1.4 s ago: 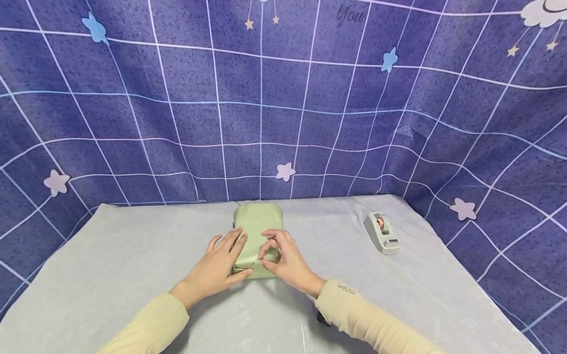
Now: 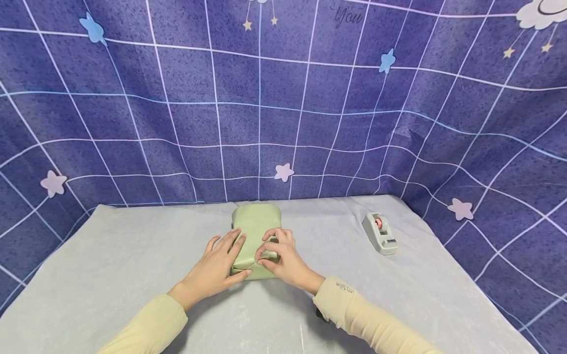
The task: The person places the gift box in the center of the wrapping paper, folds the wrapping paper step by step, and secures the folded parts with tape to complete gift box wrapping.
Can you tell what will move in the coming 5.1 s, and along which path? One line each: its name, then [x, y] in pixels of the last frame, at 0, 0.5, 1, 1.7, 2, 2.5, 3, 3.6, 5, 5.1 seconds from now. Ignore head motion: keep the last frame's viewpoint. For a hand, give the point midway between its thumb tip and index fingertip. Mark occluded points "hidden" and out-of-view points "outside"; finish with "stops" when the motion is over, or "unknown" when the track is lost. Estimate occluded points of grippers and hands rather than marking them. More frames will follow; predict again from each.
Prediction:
gift box wrapped in light green paper: [257, 243] [257, 243] [257, 244] [259, 243] [259, 243] [258, 243] [259, 236] [262, 230] [263, 242] [263, 241]
right hand: [252, 261] [252, 260] [258, 243] [273, 232] [272, 232] [269, 231] [271, 227] [277, 224] [281, 218] [280, 217]

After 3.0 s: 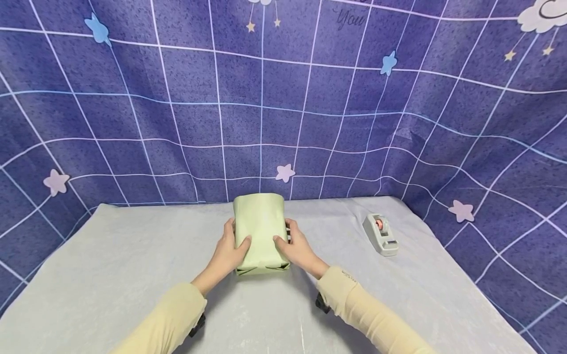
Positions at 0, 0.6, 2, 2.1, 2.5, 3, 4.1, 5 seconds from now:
left hand: [235, 226] [239, 225] [235, 220] [235, 219] [235, 215] [234, 213] [234, 216] [237, 218]
right hand: [272, 227] [278, 224] [283, 218] [282, 218] [280, 215] [281, 212] stops

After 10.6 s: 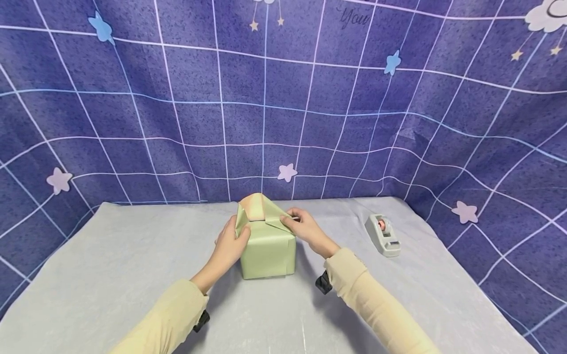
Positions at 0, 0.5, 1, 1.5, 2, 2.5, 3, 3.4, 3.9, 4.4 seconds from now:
left hand: [240, 221] [241, 216] [239, 213] [239, 219] [233, 212] [241, 216] [246, 219] [251, 220] [253, 222] [245, 219]

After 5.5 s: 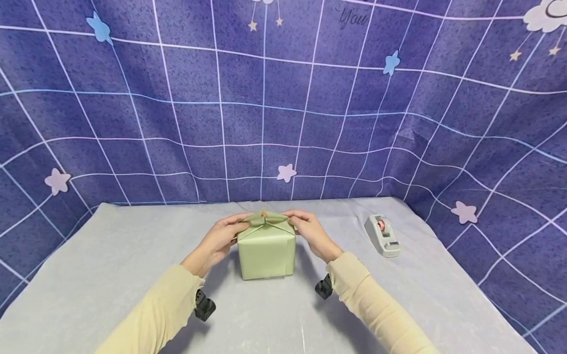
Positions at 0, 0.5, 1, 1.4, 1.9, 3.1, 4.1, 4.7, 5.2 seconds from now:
left hand: [246, 219] [249, 220] [246, 217] [248, 214] [251, 207] [253, 216] [256, 237] [254, 243] [256, 243]
right hand: [278, 218] [279, 218] [279, 217] [279, 217] [278, 217] [277, 217] [278, 218] [277, 223] [279, 230]

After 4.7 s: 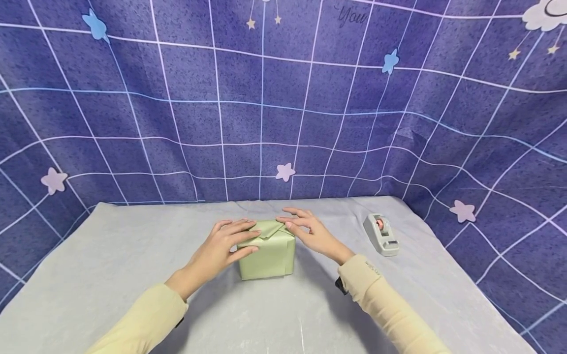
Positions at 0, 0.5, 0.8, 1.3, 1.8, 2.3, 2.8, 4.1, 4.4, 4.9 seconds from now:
right hand: [276, 223] [277, 230] [278, 232] [301, 214] [348, 213] [383, 225] [387, 233] stops

